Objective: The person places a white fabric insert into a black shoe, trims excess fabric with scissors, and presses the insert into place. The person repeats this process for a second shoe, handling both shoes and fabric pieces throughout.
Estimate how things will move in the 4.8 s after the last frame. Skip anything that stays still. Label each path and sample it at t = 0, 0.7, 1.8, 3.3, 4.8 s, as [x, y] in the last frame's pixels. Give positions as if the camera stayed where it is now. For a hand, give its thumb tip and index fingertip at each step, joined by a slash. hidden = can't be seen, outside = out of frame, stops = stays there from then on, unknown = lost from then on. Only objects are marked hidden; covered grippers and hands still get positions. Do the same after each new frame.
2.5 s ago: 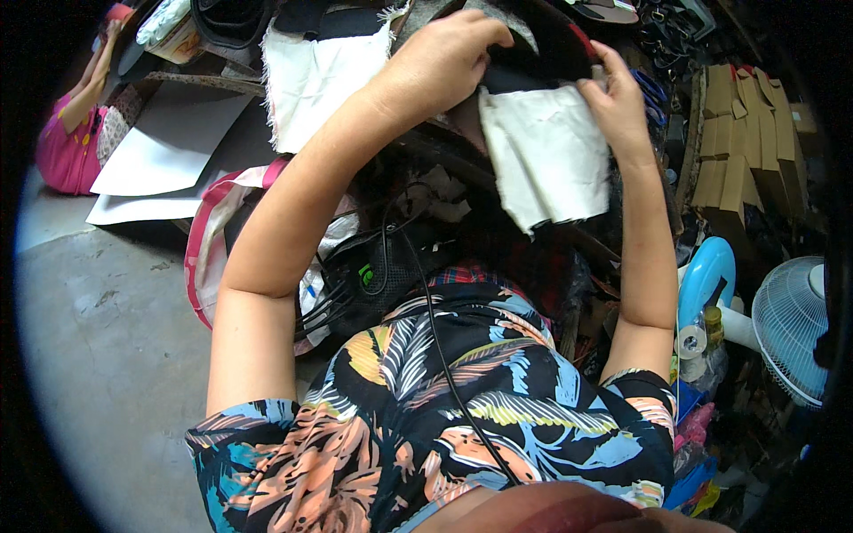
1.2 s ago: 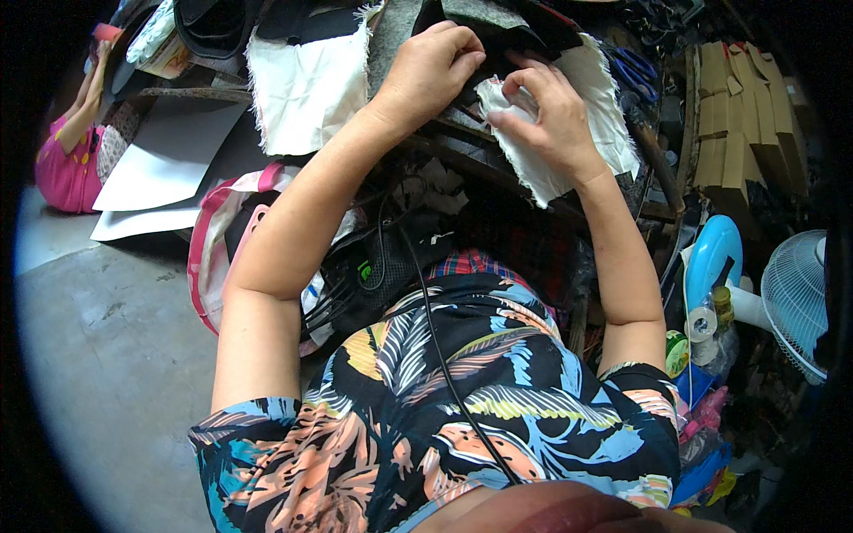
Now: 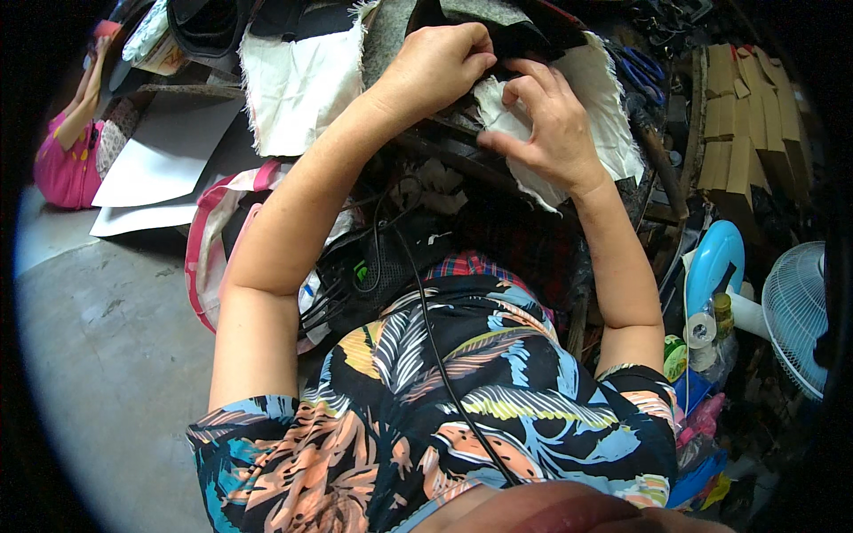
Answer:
black shoe upper with red trim: [504, 33] [516, 37] [503, 36] [484, 46] [492, 40]
white frayed fabric insert: [570, 123] [571, 104] [580, 104] [557, 113] [553, 118]
left hand: [493, 64]/[488, 48] [498, 56]/[501, 13] [473, 90]/[506, 48] [483, 105]/[456, 75] [463, 74]/[471, 66]
right hand: [496, 124]/[517, 90] [552, 77]/[542, 82] [514, 97]/[509, 86] [540, 83]/[523, 86] [478, 121]/[471, 107]

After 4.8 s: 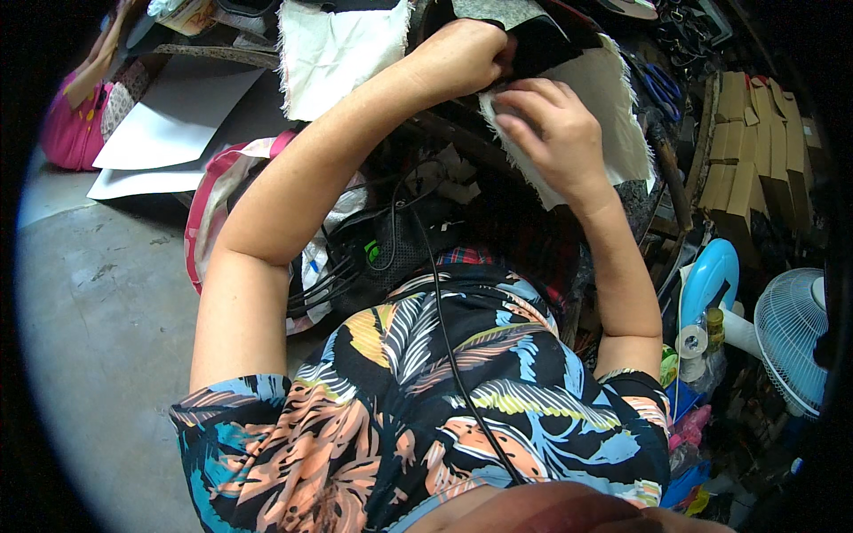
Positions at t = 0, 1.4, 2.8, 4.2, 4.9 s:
black shoe upper with red trim: [526, 40] [523, 40] [530, 43] [538, 20] [538, 20]
left hand: [494, 67]/[502, 61] [472, 98]/[484, 86] [497, 94]/[490, 83] [537, 7]/outside outside
right hand: [508, 113]/[503, 99] [525, 106]/[511, 87] [501, 144]/[503, 116] outside outside

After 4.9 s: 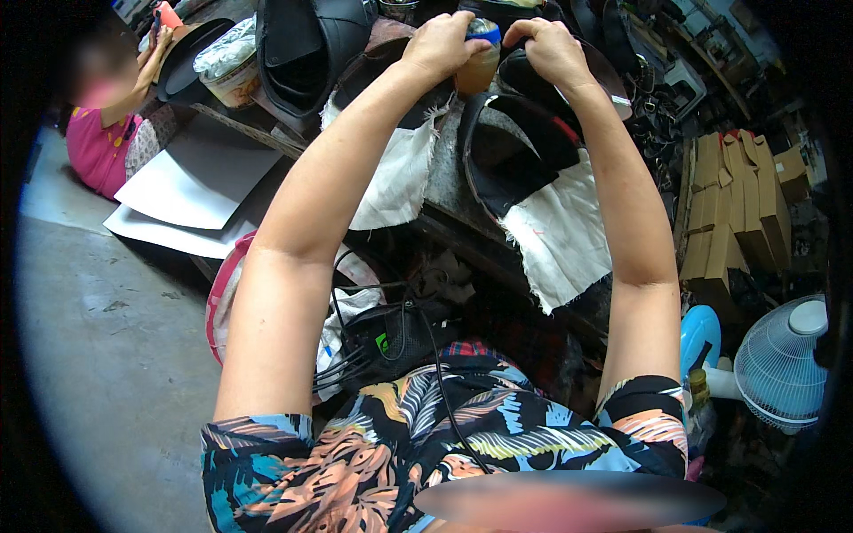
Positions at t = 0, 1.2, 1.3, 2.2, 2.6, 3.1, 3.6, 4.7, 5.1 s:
white frayed fabric insert: [562, 233] [551, 238] [552, 229] [565, 213] stops
amber glue jar with blue rim: [477, 57] [477, 57] [477, 57] [477, 57] [477, 57] [477, 57] [477, 57] [472, 55] [484, 95]
left hand: [489, 40]/[467, 14] [499, 206]/[507, 194] [500, 200]/[496, 185] [483, 173]/[500, 154] [475, 173]/[494, 155] [488, 84]/[501, 70] [473, 46]/[463, 27] [463, 32]/[461, 21] [480, 39]/[483, 18]
right hand: [535, 42]/[508, 38] [577, 149]/[601, 89] [585, 138]/[615, 82] [490, 241]/[487, 207] [480, 232]/[479, 200] [606, 87]/[590, 63] [543, 47]/[510, 39] [510, 43]/[499, 42] [567, 101]/[568, 57]

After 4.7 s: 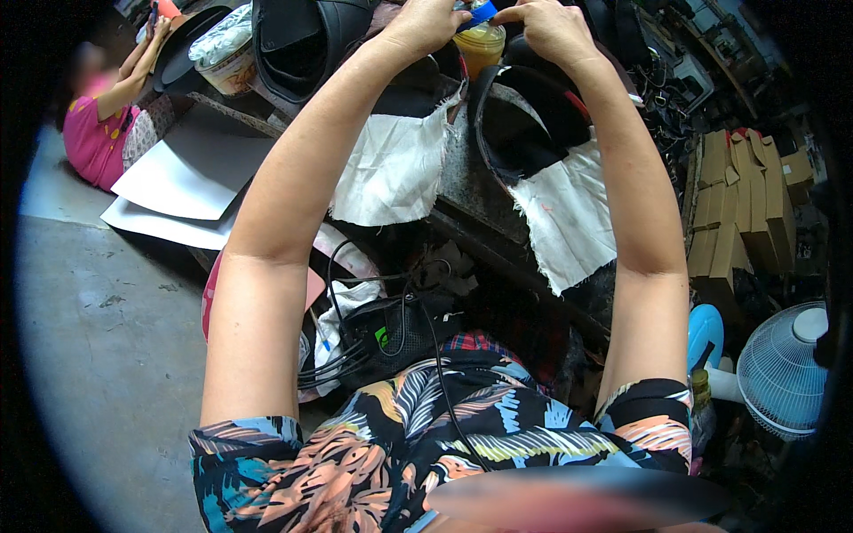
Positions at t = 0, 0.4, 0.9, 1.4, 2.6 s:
black shoe upper with red trim: [530, 123] [530, 123] [490, 164] stops
white frayed fabric insert: [570, 216] [570, 216] [538, 252] [534, 248] [536, 240]
amber glue jar with blue rim: [478, 39] [492, 79] stops
left hand: [468, 16]/[466, 6] [486, 23]/[490, 1] [554, 164]/[546, 147] [538, 136]/[542, 128] [538, 125]/[542, 117]
right hand: [517, 29]/[506, 27] [578, 90]/[579, 45] [552, 138]/[558, 105] [560, 183]/[562, 149] [532, 186]/[547, 156]

